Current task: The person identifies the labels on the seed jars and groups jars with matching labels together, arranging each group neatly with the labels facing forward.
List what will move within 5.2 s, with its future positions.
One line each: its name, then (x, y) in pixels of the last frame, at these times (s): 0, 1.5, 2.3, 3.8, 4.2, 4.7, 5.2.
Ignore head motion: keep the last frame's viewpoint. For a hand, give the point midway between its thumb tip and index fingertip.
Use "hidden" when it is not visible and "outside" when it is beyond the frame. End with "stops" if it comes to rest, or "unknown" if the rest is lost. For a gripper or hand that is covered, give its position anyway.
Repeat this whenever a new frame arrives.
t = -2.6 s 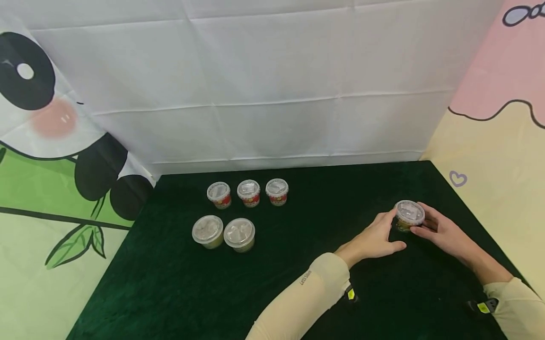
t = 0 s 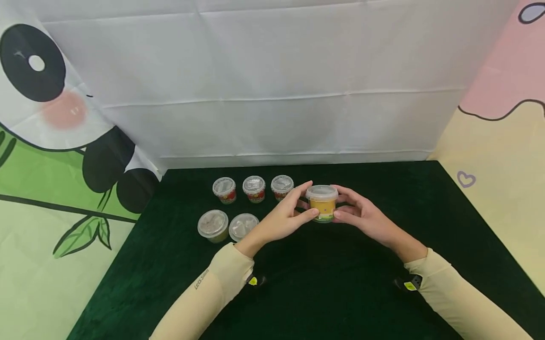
seed jar with yellow label: (322, 203) (306, 204) (306, 203) (305, 198) stops
left hand: (307, 195) (291, 196) (291, 196) (288, 190) stops
right hand: (326, 198) (310, 197) (310, 196) (309, 193) stops

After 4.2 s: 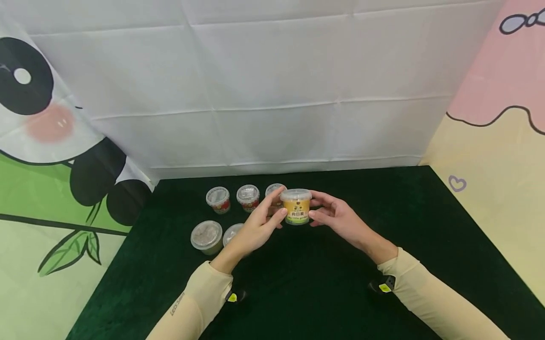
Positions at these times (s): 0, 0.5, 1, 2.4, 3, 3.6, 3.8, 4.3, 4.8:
seed jar with yellow label: (296, 207) (296, 206) (296, 206) (282, 213) (278, 222) (275, 232) stops
left hand: (278, 198) (278, 197) (278, 198) (266, 208) (264, 218) (263, 228) (262, 231) stops
right hand: (302, 202) (301, 200) (301, 201) (287, 208) (280, 218) (277, 228) (277, 229) stops

